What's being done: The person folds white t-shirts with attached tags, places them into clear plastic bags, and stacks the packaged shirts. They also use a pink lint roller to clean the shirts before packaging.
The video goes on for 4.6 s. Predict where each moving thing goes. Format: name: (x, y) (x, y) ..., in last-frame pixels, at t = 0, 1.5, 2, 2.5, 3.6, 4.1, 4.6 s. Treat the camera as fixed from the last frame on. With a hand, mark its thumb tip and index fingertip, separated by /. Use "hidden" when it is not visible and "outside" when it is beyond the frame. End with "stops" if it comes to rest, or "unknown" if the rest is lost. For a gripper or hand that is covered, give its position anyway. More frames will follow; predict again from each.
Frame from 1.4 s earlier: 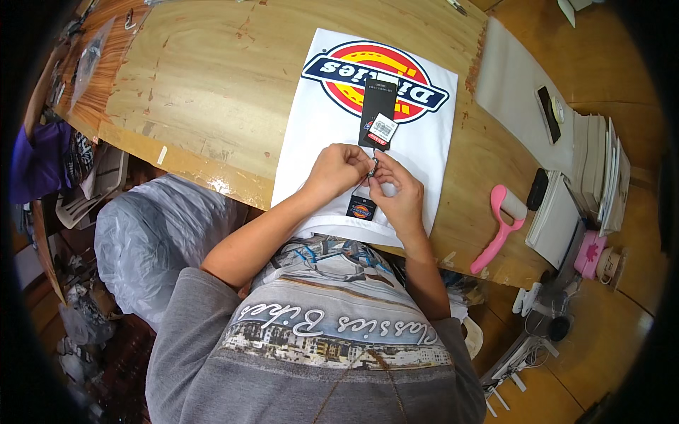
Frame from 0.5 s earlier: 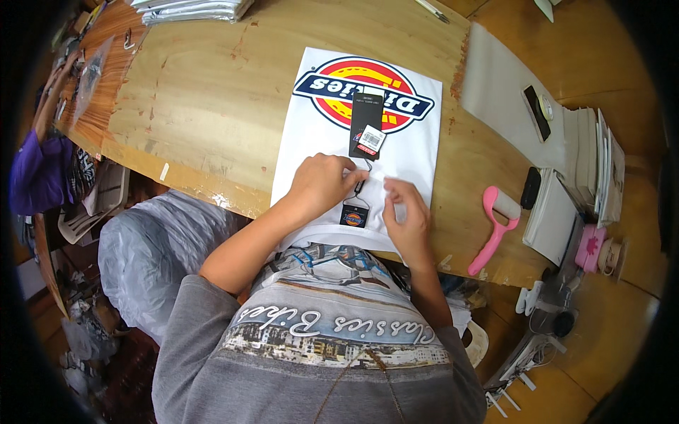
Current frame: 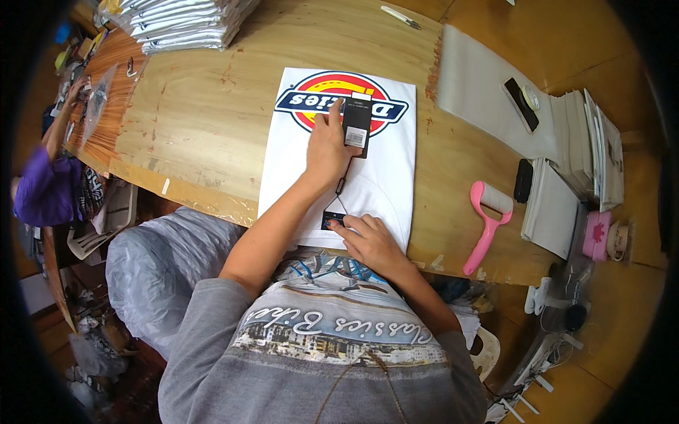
black hang tags: (356, 125) (342, 122) (353, 119) (349, 147) (320, 129) stops
translucent paper sheet: hidden (561, 204) (557, 217) (547, 184) (348, 83) stops
left hand: (355, 151)/(339, 102) (324, 138)/(318, 123) (358, 143)/(343, 92) (350, 152)/(353, 143) (297, 134)/(299, 107) (302, 142)/(304, 113) (299, 144)/(301, 114)
right hand: (348, 243)/(336, 224) (513, 119)/(510, 122) (531, 197)/(533, 200) (511, 145)/(515, 141) (395, 158)/(371, 146) (426, 158)/(407, 142) (518, 175)/(535, 177)

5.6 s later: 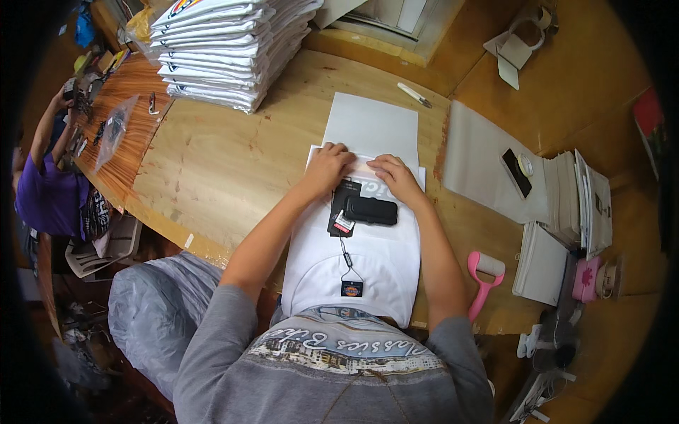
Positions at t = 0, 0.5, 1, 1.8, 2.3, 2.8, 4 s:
white Dickies t-shirt: (355, 231) (355, 233) (359, 230) (345, 211) (355, 232) stops
translucent paper sheet: (369, 154) (364, 167) (369, 179) (348, 170) (356, 189) (364, 187) (364, 187)
clear plastic bag: hidden hidden hidden hidden hidden (497, 167) (450, 156)
left hand: (350, 167)/(354, 160) (335, 162)/(332, 154) (316, 215)/(327, 210) (321, 211)/(318, 197) (303, 252)/(286, 221) (280, 255)/(266, 227) (429, 118)/(431, 124)
right hand: (377, 174)/(370, 166) (394, 173)/(398, 163) (423, 226)/(417, 219) (376, 236)/(385, 201) (403, 254)/(421, 215) (467, 190)/(470, 191) (461, 124)/(450, 104)

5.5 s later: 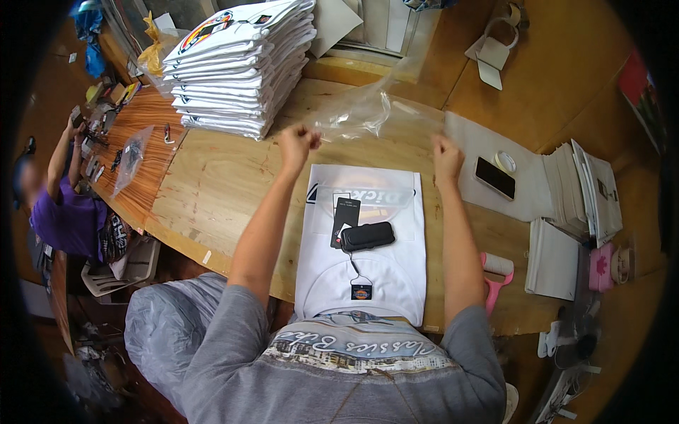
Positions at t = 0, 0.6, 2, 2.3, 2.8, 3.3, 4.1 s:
white Dickies t-shirt: (363, 242) (363, 242) (363, 242) (363, 242) (367, 256) (345, 247) (389, 154)
black hang tags: (345, 220) (345, 220) (345, 220) (345, 220) (345, 220) (325, 263) (403, 201)
translucent paper sheet: (366, 196) (366, 196) (366, 196) (366, 196) (375, 212) (309, 240) (360, 206)
clear plastic bag: (377, 106) (374, 129) (372, 156) (371, 169) (367, 258) (352, 248) (397, 152)
left hand: (311, 129)/(311, 132) (310, 163)/(310, 160) (308, 203)/(306, 204) (307, 215)/(306, 219) (292, 326)/(290, 328) (394, 279)/(404, 273) (357, 31)/(360, 33)
right hand: (435, 138)/(435, 138) (422, 175)/(425, 173) (441, 228)/(449, 213) (426, 221)/(427, 219) (418, 337)/(420, 337) (444, 283)/(451, 270) (513, 127)/(512, 120)

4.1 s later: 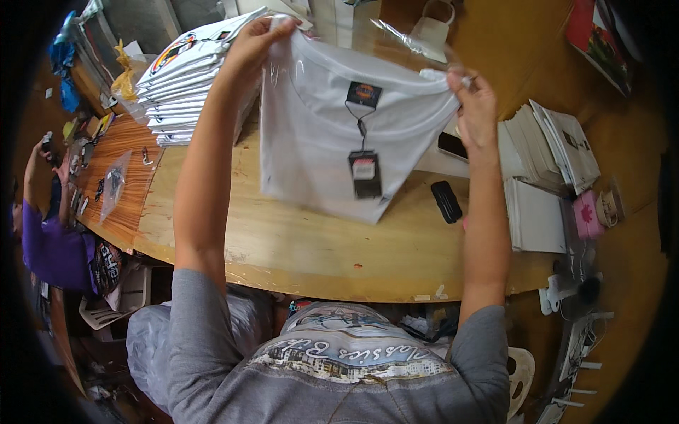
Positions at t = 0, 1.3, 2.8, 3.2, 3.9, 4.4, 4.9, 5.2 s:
white Dickies t-shirt: (345, 132) (340, 171) (340, 171) (340, 171) (343, 166) (347, 202) (343, 227) (339, 222)
black hang tags: (365, 174) hidden hidden hidden hidden (380, 249) (364, 254) (364, 252)
translucent paper sheet: (327, 185) (336, 137) (336, 137) (336, 137) (340, 135) (338, 262) (341, 272) (342, 271)
clear plastic bag: (348, 125) (338, 172) (342, 174) (343, 174) (343, 166) (346, 202) (343, 227) (339, 222)
left hand: (297, 29)/(302, 31) (292, 231)/(285, 216) (284, 211)/(282, 216) (282, 211)/(276, 207) (291, 215)/(295, 200) (272, 133)/(260, 136) (348, 191)/(339, 171) (348, 193)/(338, 173)
right hand: (451, 83)/(450, 79) (295, 251)/(300, 247) (408, 209)/(410, 210) (408, 205)/(412, 204) (380, 225)/(394, 207) (438, 140)/(449, 124) (353, 187)/(365, 170) (353, 189)/(363, 170)

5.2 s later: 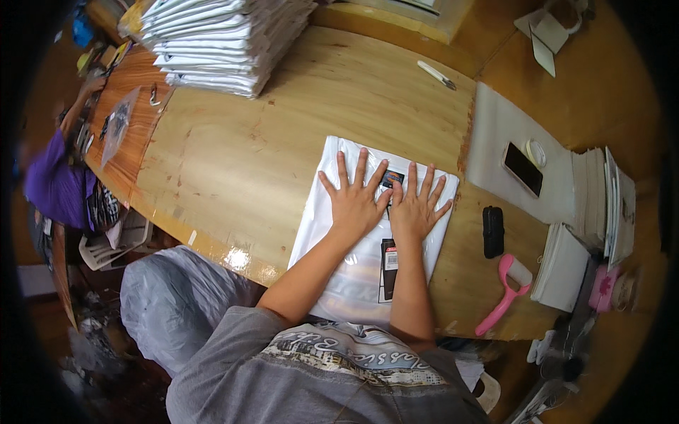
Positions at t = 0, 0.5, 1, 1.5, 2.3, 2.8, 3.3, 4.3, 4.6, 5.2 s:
white Dickies t-shirt: (371, 228) (204, 188) (184, 165) stops
black hang tags: (389, 269) (214, 203) (201, 188) (189, 173) stops
translucent paper sheet: (359, 284) (198, 226) hidden hidden hidden hidden (174, 195) stops
clear plastic bag: (371, 228) (204, 188) (184, 165) stops
white Dickies t-shirt: outside outside outside outside (213, 0) (224, 31) (385, 219) stops
black hang tags: hidden outside outside outside (167, 6) (176, 24) (375, 192) stops
left hand: (391, 191)/(386, 162) (223, 154)/(210, 132) (215, 5)/outside outside (157, 75)/(163, 43) (186, 135)/(190, 104) (298, 289)/(317, 282) (321, 195)/(318, 188) (326, 184)/(325, 173) (321, 188)/(309, 167)
right hand: (398, 185)/(416, 166) (424, 241)/(433, 220) (426, 234)/(433, 216) (423, 237)/(428, 219) (400, 1)/(335, 9) outside (428, 302)/(438, 287) (442, 227)/(447, 227) (442, 216)/(448, 209) (443, 224)/(455, 214)

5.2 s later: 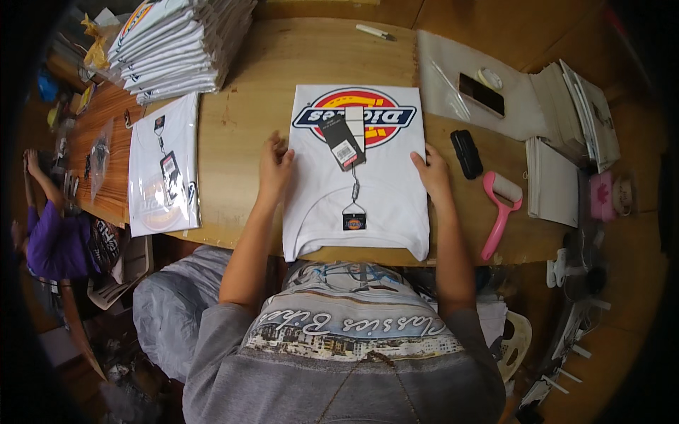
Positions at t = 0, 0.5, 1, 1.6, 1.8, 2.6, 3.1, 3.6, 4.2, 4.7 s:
black hang tags: (343, 140) (343, 140) (343, 140) (343, 138) (345, 136) (346, 136) (342, 133) (376, 166) (346, 157) (342, 157)
translucent paper sheet: (554, 182) (554, 182) (554, 182) (557, 187) (554, 186) (554, 186) (556, 185) (402, 84) (360, 106) (354, 107)
left hand: (290, 153)/(276, 138) (293, 241)/(279, 214) (290, 210)/(271, 179) (350, 164)/(336, 117) (349, 165)/(331, 115) (349, 166)/(340, 132) (340, 161)/(332, 140) (380, 190)/(380, 175) (325, 162)/(323, 146) (311, 166)/(310, 137)
right hand: (414, 157)/(424, 147) (420, 231)/(435, 204) (411, 240)/(430, 212) (533, 180)/(536, 183) (532, 180)/(534, 181) (530, 179)/(532, 180) (539, 175)/(541, 174) (370, 159)/(367, 147) (395, 175)/(384, 164) (393, 172)/(379, 162)

